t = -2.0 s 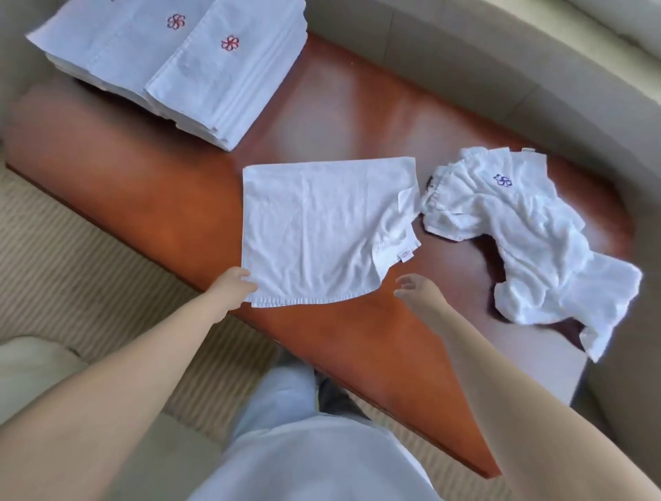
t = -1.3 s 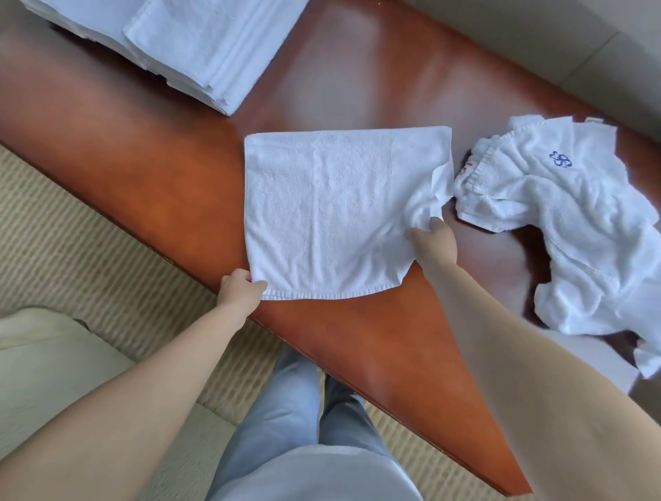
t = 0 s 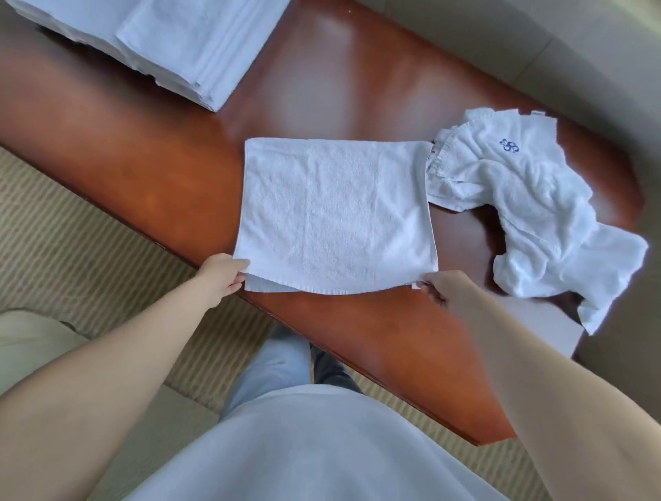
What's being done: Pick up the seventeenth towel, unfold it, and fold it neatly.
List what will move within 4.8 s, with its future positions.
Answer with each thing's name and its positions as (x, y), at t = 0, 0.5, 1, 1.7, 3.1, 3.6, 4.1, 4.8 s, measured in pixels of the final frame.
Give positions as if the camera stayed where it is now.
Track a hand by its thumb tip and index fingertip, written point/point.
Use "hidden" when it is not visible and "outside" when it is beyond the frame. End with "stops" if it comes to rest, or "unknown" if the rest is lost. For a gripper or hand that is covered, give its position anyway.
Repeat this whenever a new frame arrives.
white towel with red flower: (337, 215) (339, 206) (342, 214) (342, 215) (342, 213) (342, 213) (342, 214) (327, 82)
left hand: (247, 260)/(246, 262) (251, 246)/(246, 251) (253, 278)/(247, 288) (264, 276)/(254, 278) (255, 279)/(249, 279) (254, 284)/(248, 282) (247, 279)/(244, 275) outside
right hand: (421, 282)/(419, 284) (439, 231)/(439, 238) (432, 273)/(429, 279) (431, 272)/(428, 278) (434, 258)/(435, 271) (438, 260)/(442, 276) (447, 270)/(452, 265) outside

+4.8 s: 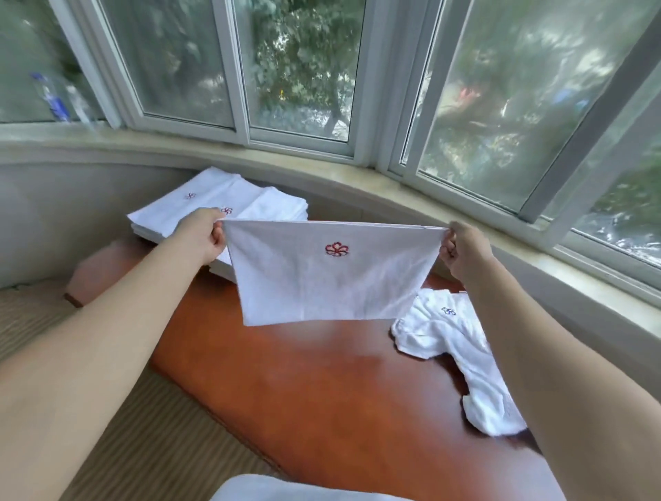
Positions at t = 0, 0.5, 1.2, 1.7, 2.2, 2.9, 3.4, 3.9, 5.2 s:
white towel with red flower: (333, 269) (306, 377) (325, 291) (316, 370) (315, 362) (319, 350) (318, 353) (318, 355) (327, 339)
left hand: (223, 218)/(220, 215) (201, 359)/(205, 363) (236, 272)/(234, 274) (232, 413)/(228, 418) (233, 370)/(235, 377) (252, 315)/(254, 324) (307, 351)/(309, 337) (284, 350)/(286, 332) (355, 308)/(359, 307)
right hand: (448, 231)/(452, 230) (424, 371)/(428, 375) (421, 284)/(425, 283) (400, 430)/(399, 441) (400, 393)/(399, 398) (391, 336)/(387, 341) (329, 349)/(335, 335) (359, 355)/(365, 339) (381, 352)/(383, 352)

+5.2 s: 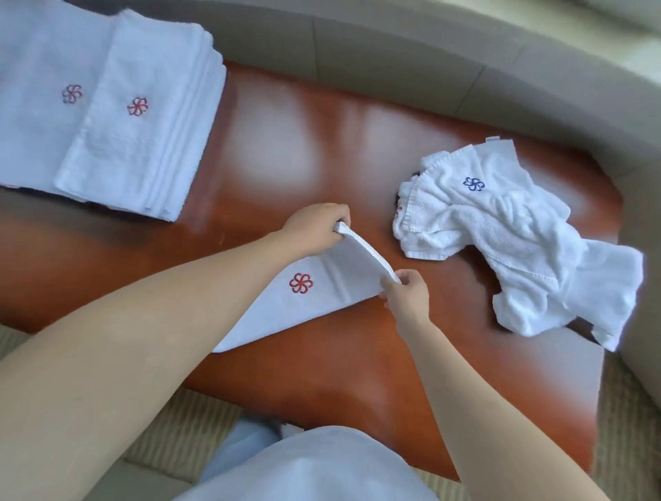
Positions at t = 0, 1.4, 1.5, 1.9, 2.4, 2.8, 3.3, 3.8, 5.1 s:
white towel with red flower: (308, 289) outside outside outside outside outside (27, 76) (66, 95) (68, 101)
left hand: (338, 233)/(344, 231) outside outside outside outside outside outside (27, 90)/(24, 70) outside/(6, 177)
right hand: (387, 284)/(390, 282) outside outside outside outside outside (26, 5)/outside (77, 95)/(97, 99) (23, 221)/(34, 185)

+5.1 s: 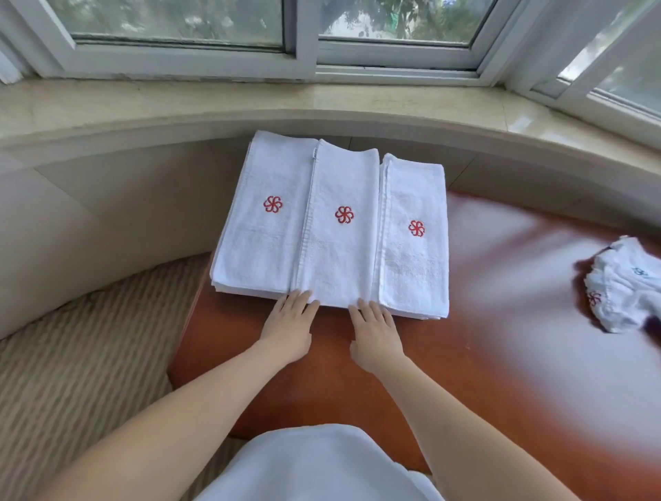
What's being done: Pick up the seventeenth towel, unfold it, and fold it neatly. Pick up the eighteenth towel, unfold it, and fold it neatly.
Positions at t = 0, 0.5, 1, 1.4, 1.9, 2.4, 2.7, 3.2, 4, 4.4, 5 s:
white towel with blue flower: (637, 279) (637, 279) (637, 279) (637, 279) (637, 279) (637, 279) (637, 279) (637, 296) (654, 303) (653, 341) (528, 401)
left hand: (309, 329)/(315, 296) (423, 384)/(422, 340) outside outside outside outside outside outside outside outside (659, 410)/(652, 402)
right hand: (355, 338)/(353, 302) (448, 404)/(462, 368) outside outside outside outside outside outside outside outside outside

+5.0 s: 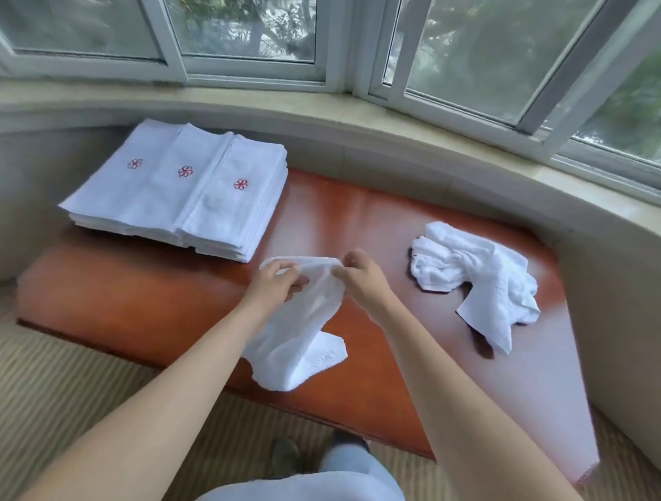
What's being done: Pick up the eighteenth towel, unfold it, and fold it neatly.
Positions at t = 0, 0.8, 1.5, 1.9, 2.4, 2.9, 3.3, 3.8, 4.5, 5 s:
white towel with blue flower: (297, 320) (329, 317) (336, 310) (360, 271) (352, 351) (367, 286) (367, 240) (364, 325) (363, 326) (359, 322)
left hand: (297, 270)/(301, 268) (308, 315)/(288, 305) (297, 280)/(296, 282) (264, 249)/(268, 236) (284, 362)/(276, 363) (262, 249)/(262, 249) (271, 221)/(270, 200) (262, 301)/(259, 301) (300, 370)/(284, 366) (293, 384)/(288, 390)
right hand: (336, 272)/(341, 270) (398, 321)/(410, 310) (403, 309)/(399, 309) (455, 238)/(443, 243) (427, 365)/(422, 359) (472, 256)/(473, 251) (502, 213)/(484, 206) (499, 288)/(494, 292) (434, 366)/(436, 355) (443, 381)/(445, 380)

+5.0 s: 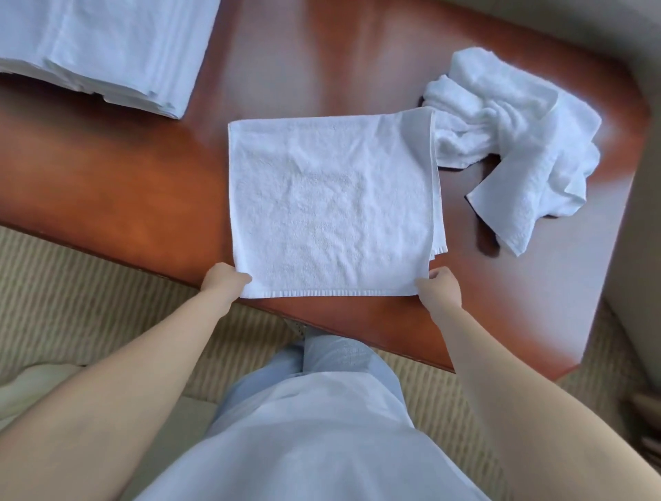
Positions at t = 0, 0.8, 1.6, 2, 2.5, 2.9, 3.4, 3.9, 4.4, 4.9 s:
white towel with blue flower: (334, 207) (339, 191) (339, 191) (338, 190) (332, 180) (329, 183) (320, 196) (300, 100) (318, 123) (307, 139)
left hand: (246, 278)/(241, 284) (249, 239)/(248, 240) (261, 249)/(254, 255) (247, 245)/(244, 250) (234, 223)/(229, 235) (218, 220)/(215, 220) (197, 205)/(195, 202) (32, 4)/(12, 1) outside (136, 135)/(146, 131)
right hand: (424, 283)/(427, 282) (441, 227)/(446, 228) (436, 239)/(435, 244) (441, 238)/(437, 245) (451, 225)/(446, 232) (461, 219)/(456, 226) (458, 212)/(459, 216) (590, 27)/(610, 22) (588, 7)/outside (490, 166)/(483, 148)

